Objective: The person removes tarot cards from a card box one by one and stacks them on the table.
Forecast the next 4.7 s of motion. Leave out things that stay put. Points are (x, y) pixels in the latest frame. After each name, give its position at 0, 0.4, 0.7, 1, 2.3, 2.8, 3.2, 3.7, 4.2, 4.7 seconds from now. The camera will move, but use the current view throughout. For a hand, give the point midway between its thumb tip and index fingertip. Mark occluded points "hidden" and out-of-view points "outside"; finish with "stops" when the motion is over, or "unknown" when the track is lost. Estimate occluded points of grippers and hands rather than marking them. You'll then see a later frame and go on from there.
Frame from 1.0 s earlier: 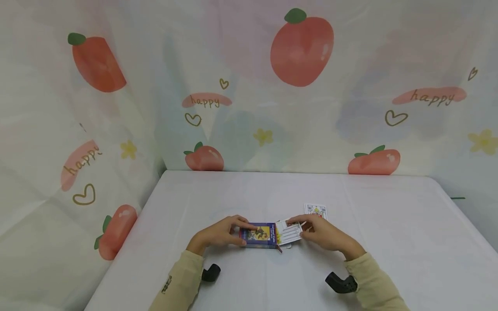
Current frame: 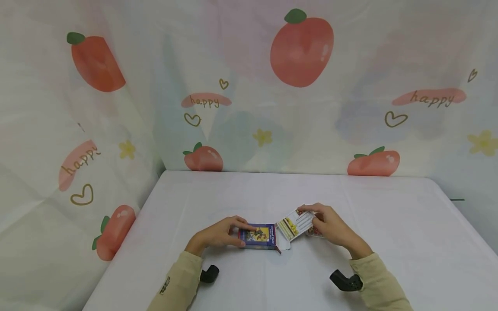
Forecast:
white text card with yellow stripes: (296, 224) (298, 218) (300, 216) (304, 215) (319, 207) (323, 209) (321, 216) (318, 218) stops
right hand: (314, 214) (316, 207) (317, 205) (318, 202) (326, 198) (330, 201) (329, 207) (327, 209) (326, 211) (323, 214)

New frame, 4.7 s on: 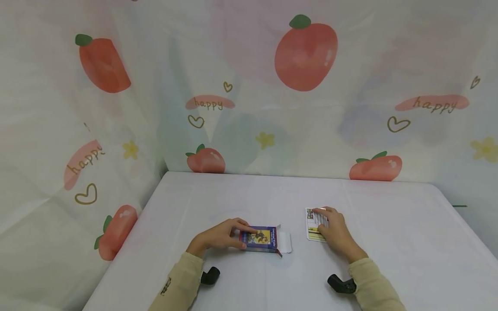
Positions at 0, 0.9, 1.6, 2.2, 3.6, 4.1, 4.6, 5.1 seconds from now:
right hand: (325, 218) (326, 217) (325, 212) (315, 212) (288, 232) (285, 239) (286, 239) (287, 243)

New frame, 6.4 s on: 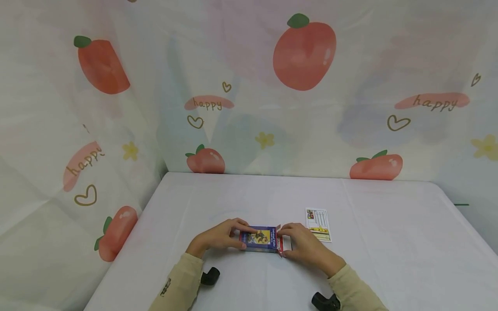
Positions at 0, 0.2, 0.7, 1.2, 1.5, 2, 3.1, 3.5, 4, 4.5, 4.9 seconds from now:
red Emperor tarot card: (280, 243) (280, 243) (281, 242) (280, 243) (281, 242) (281, 241) (285, 239) (287, 238) (291, 237) (291, 234) (292, 230)
right hand: (288, 243) (288, 243) (288, 242) (287, 243) (288, 241) (290, 241) (297, 239) (301, 238) (306, 234) (309, 226) (311, 217)

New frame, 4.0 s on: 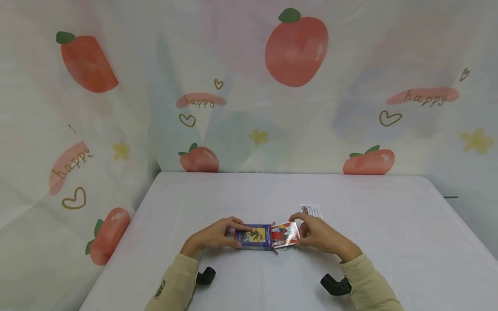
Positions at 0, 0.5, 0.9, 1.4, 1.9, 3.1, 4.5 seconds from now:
red Emperor tarot card: (286, 234) (286, 231) (287, 227) (300, 225) (308, 227) (313, 225) (317, 218)
right hand: (300, 231) (304, 223) (305, 214) (315, 208) (318, 207) (323, 212) (326, 206)

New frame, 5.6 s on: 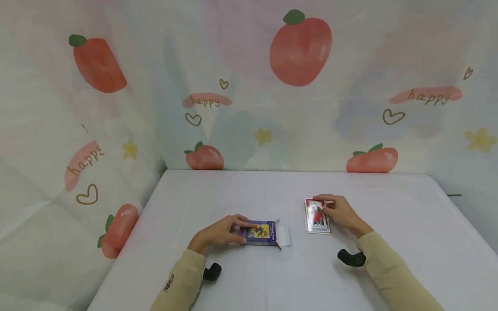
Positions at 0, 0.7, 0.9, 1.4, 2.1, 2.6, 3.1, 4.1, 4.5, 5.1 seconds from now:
left hand: (260, 233) (260, 232) (260, 232) (260, 232) (261, 232) (260, 232) (260, 232) (261, 233) (260, 229) (252, 218)
right hand: (326, 204) (324, 204) (325, 204) (324, 204) (325, 206) (327, 205) (328, 203) (331, 198) stops

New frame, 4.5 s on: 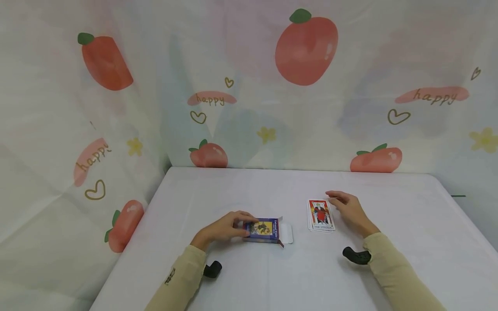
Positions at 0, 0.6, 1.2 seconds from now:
left hand: (263, 227) (256, 216) unknown

